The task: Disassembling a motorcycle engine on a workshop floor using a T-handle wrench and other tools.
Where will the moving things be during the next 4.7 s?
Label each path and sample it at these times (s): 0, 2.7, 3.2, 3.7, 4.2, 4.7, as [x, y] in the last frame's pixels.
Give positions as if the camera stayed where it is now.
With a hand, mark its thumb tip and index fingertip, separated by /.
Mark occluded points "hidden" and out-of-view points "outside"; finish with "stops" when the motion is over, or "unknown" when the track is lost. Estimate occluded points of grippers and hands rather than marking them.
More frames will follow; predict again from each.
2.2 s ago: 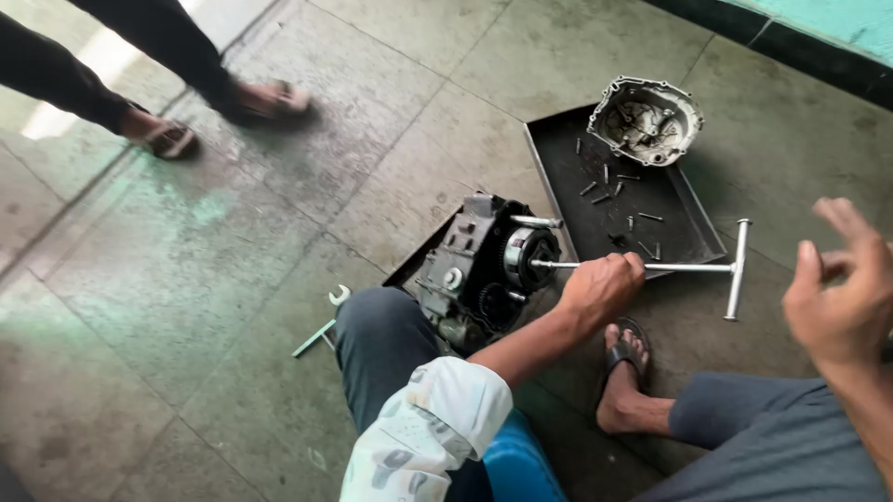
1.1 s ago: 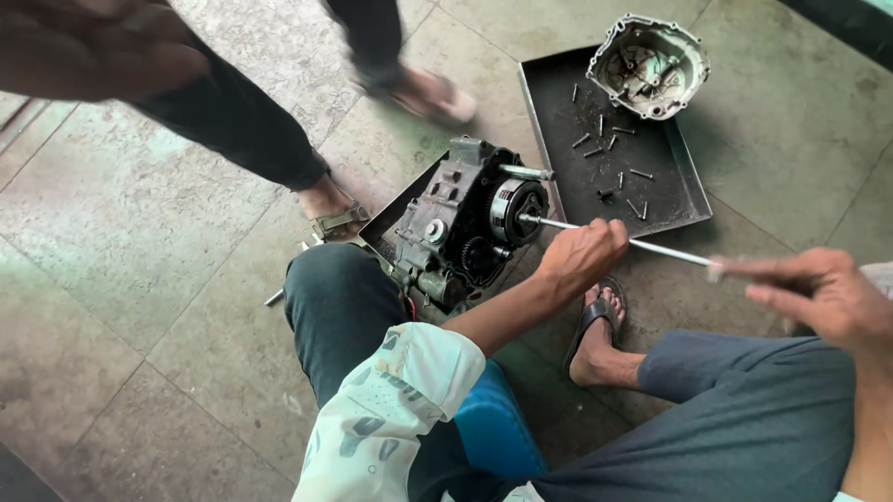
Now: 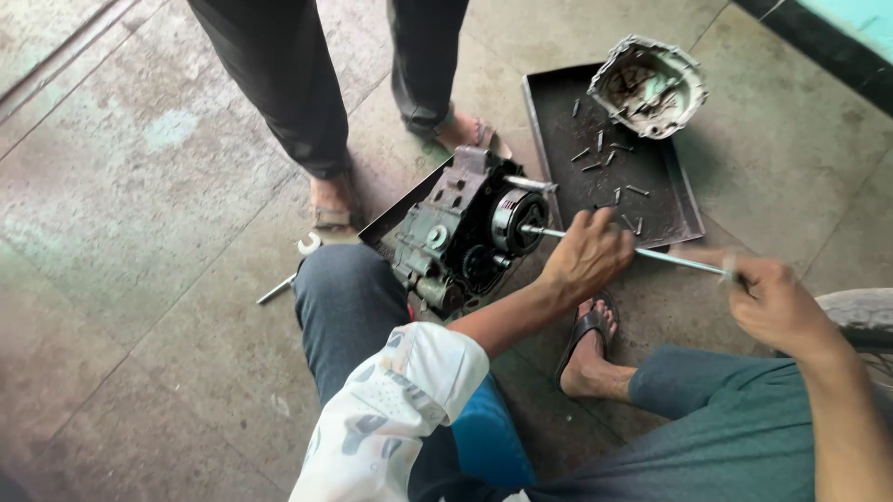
steel T-handle socket wrench: [642, 252] [787, 333] [702, 307] [601, 276] stops
motorcycle engine block: [467, 231] [467, 231] [496, 224] [483, 204] [499, 202] [522, 204]
left hand: [611, 256]/[618, 235] [480, 312]/[419, 315] [469, 273]/[403, 262] [484, 261]/[415, 262] [473, 266]/[456, 293] [478, 268]/[481, 268]
right hand: [722, 282]/[685, 257] [800, 329]/[796, 333] unknown

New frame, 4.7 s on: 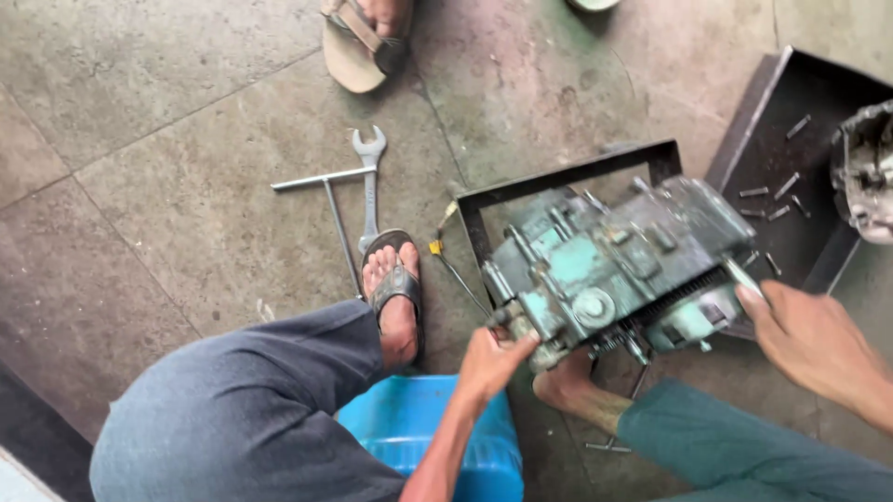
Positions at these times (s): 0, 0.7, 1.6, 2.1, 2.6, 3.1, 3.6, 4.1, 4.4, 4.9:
steel T-handle socket wrench: [635, 390] [635, 390] [635, 390] [661, 459] outside outside outside outside [892, 307] outside
motorcycle engine block: [621, 272] [643, 276] [618, 274] [610, 285] stops
left hand: [536, 337]/[534, 328] [541, 326]/[516, 357] [519, 314]/[473, 317] [607, 326]/[586, 320] [681, 436]/[684, 411] [876, 425]/outside [784, 315]/[779, 289] [773, 283]/[766, 271] [793, 284]/[781, 269] [801, 287]/[780, 268]
right hand: [746, 295]/[775, 325] [786, 270]/[824, 289] outside/[856, 377] [646, 472]/[644, 459] [673, 495]/[668, 489] outside outside outside outside outside

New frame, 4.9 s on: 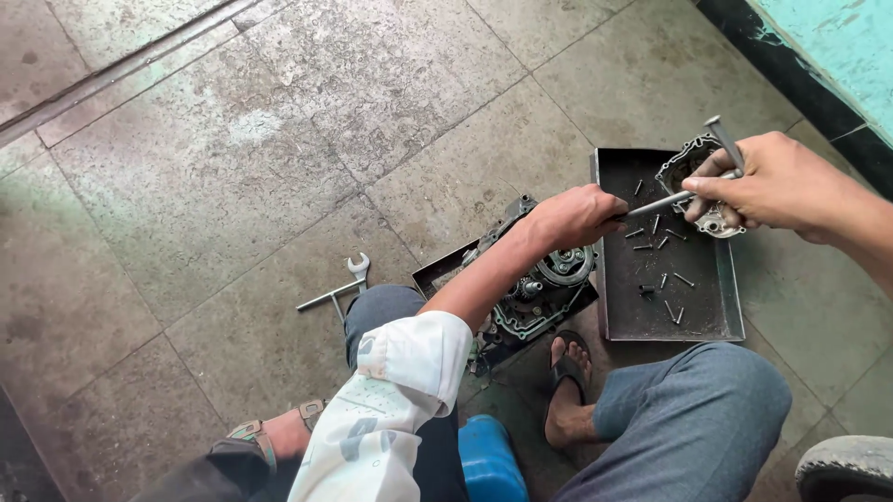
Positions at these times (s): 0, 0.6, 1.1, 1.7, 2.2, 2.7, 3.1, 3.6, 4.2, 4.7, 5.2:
steel T-handle socket wrench: [645, 209] [620, 208] [614, 210] [646, 195] [680, 210] [658, 196] [677, 224] [673, 215] [641, 205] [658, 211] [654, 192]
left hand: [623, 228]/[611, 222] [624, 228]/[614, 222] [627, 233]/[625, 226] [639, 229]/[629, 223] [632, 219]/[610, 222] [628, 208]/[605, 207] [642, 235]/[624, 233] [636, 226]/[614, 226] [629, 208]/[614, 210] [629, 215]/[614, 216] [619, 223]/[628, 201]
right hand: [690, 185]/[693, 200] [692, 184]/[695, 199] [699, 186]/[696, 213] [731, 143]/[744, 135] [775, 198]/[762, 177] [669, 207]/[667, 202] [670, 177]/[667, 169] [709, 200]/[664, 174] [749, 259]/[725, 251] [750, 226]/[718, 176] [684, 240]/[628, 198]

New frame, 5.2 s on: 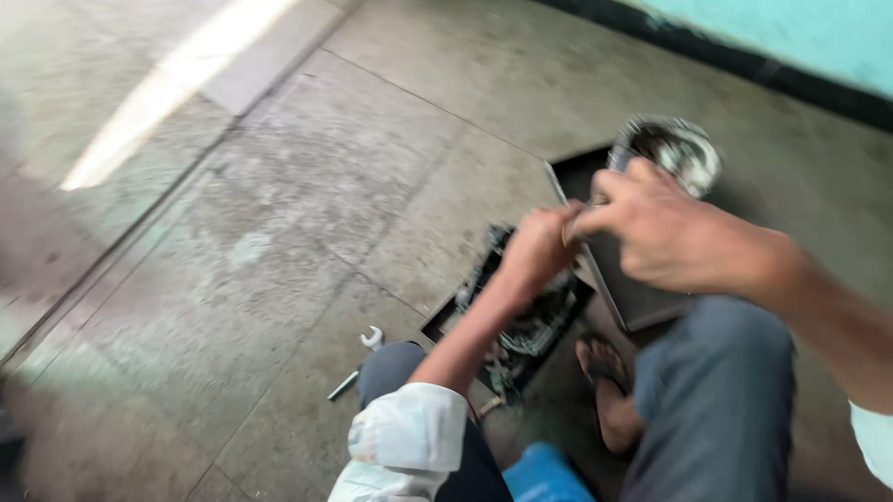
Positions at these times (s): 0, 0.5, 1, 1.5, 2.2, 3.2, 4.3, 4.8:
steel T-handle socket wrench: [579, 212] [588, 224] [578, 204] [509, 181] [503, 182] [519, 194] [520, 200] [513, 181]
small clutch bolt: hidden hidden hidden [537, 273] [530, 271] [527, 273] [542, 261] [624, 244]
left hand: [585, 240]/[585, 220] [590, 242]/[587, 233] [580, 220]/[571, 223] [527, 184]/[532, 179] [522, 183]/[520, 181] [533, 195]/[530, 194] [533, 202]/[528, 206] [517, 183]/[511, 192]
right hand: [638, 238]/[577, 219] [663, 246]/[592, 241] [651, 231]/[599, 233] [529, 274]/[539, 269] [540, 267]/[524, 263] [537, 276]/[525, 275] [543, 270]/[543, 260] [624, 249]/[625, 247]

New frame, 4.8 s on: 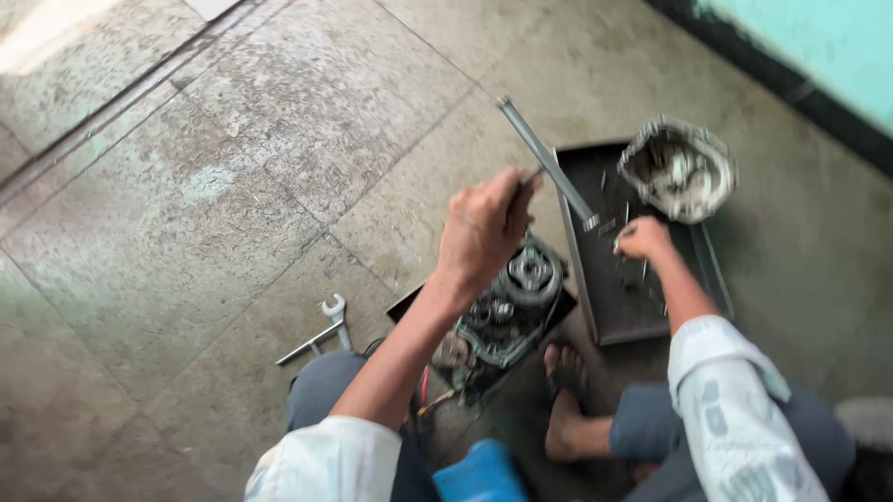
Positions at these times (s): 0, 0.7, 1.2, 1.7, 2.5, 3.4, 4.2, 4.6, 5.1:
steel T-handle socket wrench: [530, 177] [566, 189] [602, 223] [617, 233] [622, 243] [593, 230] [647, 240] [591, 256] [645, 237]
small clutch bolt: [618, 247] [592, 211] stops
left hand: [536, 181]/[525, 190] [550, 196]/[532, 208] [586, 225]/[576, 222] [589, 239]/[590, 236] [592, 252]/[594, 247] [640, 199]/[669, 141] [618, 236]/[614, 244] [581, 259]/[563, 210] [641, 252]/[642, 240]
right hand: [615, 251]/[617, 248] [699, 138]/[694, 125] [663, 199]/[651, 206] [663, 208]/[654, 220] [655, 233]/[643, 236] [608, 235]/[639, 216] [620, 200]/[635, 203] [622, 247]/[629, 229] [667, 234]/[676, 219]

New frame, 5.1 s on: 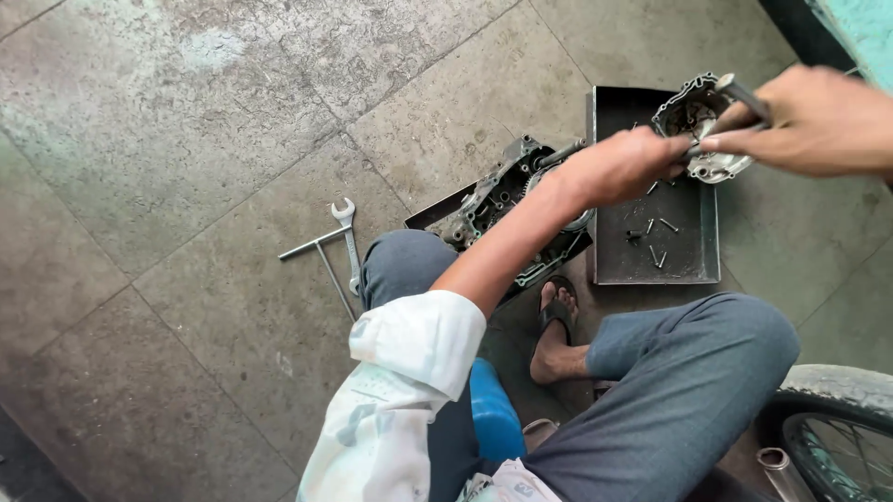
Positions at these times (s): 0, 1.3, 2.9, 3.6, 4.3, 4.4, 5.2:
steel T-handle socket wrench: [687, 151] [671, 156] [653, 138] [664, 143] [640, 132] [636, 142] [644, 145]
left hand: [679, 166]/[682, 154] [657, 184]/[661, 173] [642, 159]/[633, 152] [625, 162]/[625, 159] [621, 150]/[621, 146] [617, 154]/[623, 144] [626, 161]/[616, 157]
right hand: [712, 148]/[721, 136] [715, 173]/[690, 151] [723, 33]/[748, 35] [739, 133]/[708, 101] [718, 155]/[656, 134] [714, 120]/[662, 96] [691, 49]/outside

